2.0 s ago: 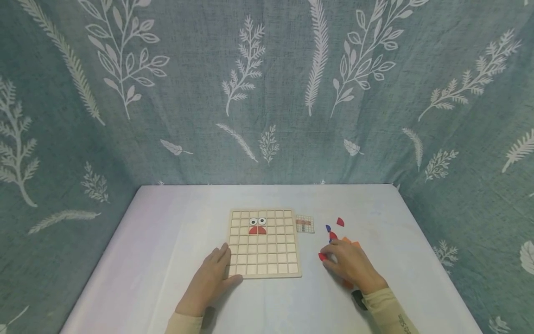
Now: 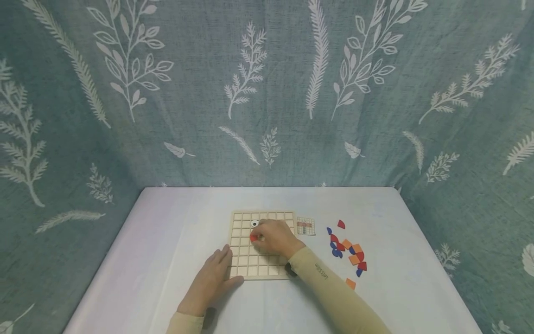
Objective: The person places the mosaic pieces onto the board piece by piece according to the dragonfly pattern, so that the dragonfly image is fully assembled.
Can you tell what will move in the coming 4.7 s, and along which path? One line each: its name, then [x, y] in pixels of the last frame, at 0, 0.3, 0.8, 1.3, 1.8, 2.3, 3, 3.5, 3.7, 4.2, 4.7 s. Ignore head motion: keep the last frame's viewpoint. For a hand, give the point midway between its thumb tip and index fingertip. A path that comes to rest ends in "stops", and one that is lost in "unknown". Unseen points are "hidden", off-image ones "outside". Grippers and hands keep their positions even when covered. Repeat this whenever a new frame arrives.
right hand: [246, 239] [247, 238] [245, 241] [247, 240] [270, 243] [322, 246] [354, 258] [348, 258] [348, 259] [348, 262] [346, 254]

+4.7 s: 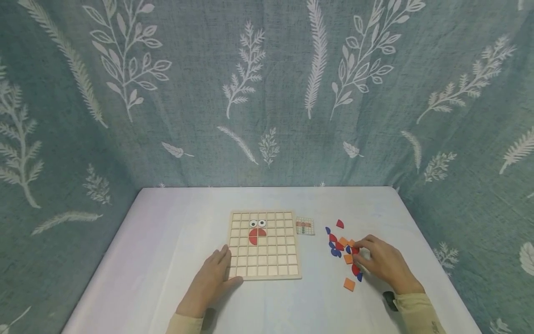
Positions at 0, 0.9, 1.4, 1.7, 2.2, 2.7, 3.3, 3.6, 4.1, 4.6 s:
red quarter-circle piece: [355, 250] [277, 231] [263, 237] stops
right hand: [345, 253] [270, 233] [255, 238] [254, 238] [253, 240] [253, 242] [254, 240] [254, 240] [260, 237] [303, 230]

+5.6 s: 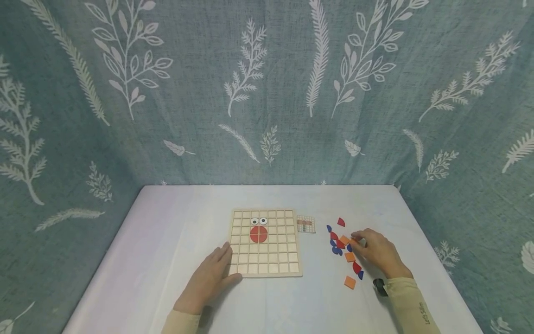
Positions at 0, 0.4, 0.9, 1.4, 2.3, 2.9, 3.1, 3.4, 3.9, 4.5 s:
orange square tile: [354, 242] [354, 242] [355, 243] [354, 242] [354, 241] [354, 242] [354, 241] [354, 241] [343, 226] [307, 223]
right hand: [343, 242] [347, 244] [347, 244] [347, 245] [346, 244] [346, 243] [346, 243] [346, 242] [334, 229] [302, 223]

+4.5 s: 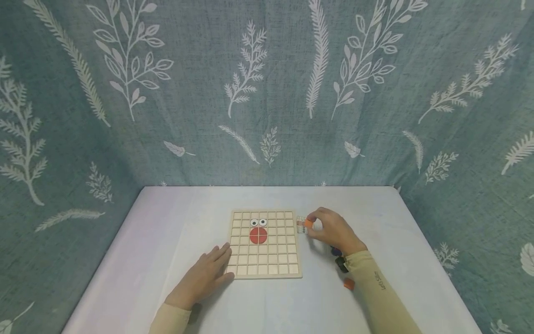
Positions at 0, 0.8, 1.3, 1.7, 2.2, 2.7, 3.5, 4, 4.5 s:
orange square tile: [307, 225] [275, 228] stops
right hand: [302, 224] [267, 228] [264, 230] [264, 230] [264, 230] [265, 230] [309, 222] [335, 235] [335, 240]

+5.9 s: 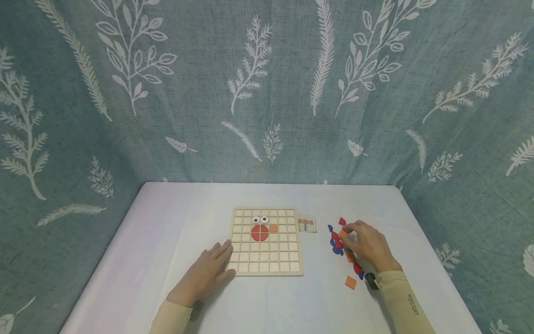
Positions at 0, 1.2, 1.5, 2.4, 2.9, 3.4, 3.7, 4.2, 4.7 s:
orange square tile: [343, 235] [292, 235] [283, 234] [273, 237] stops
right hand: [335, 236] [285, 234] [274, 234] [266, 235] [266, 237] [265, 236] [266, 236] [288, 233] [334, 244]

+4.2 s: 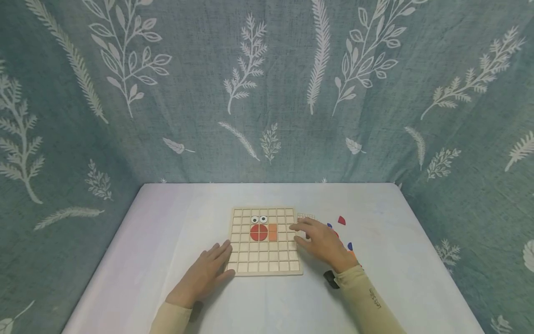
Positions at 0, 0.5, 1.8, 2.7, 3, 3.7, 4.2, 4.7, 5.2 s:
orange square tile: [351, 279] [351, 279] [349, 281] [340, 272] [321, 259] [296, 243] [276, 230] [258, 222] [247, 224]
right hand: [286, 232] [333, 242] [342, 283] [331, 272] [316, 259] [289, 243] [269, 229] [251, 221] [239, 224]

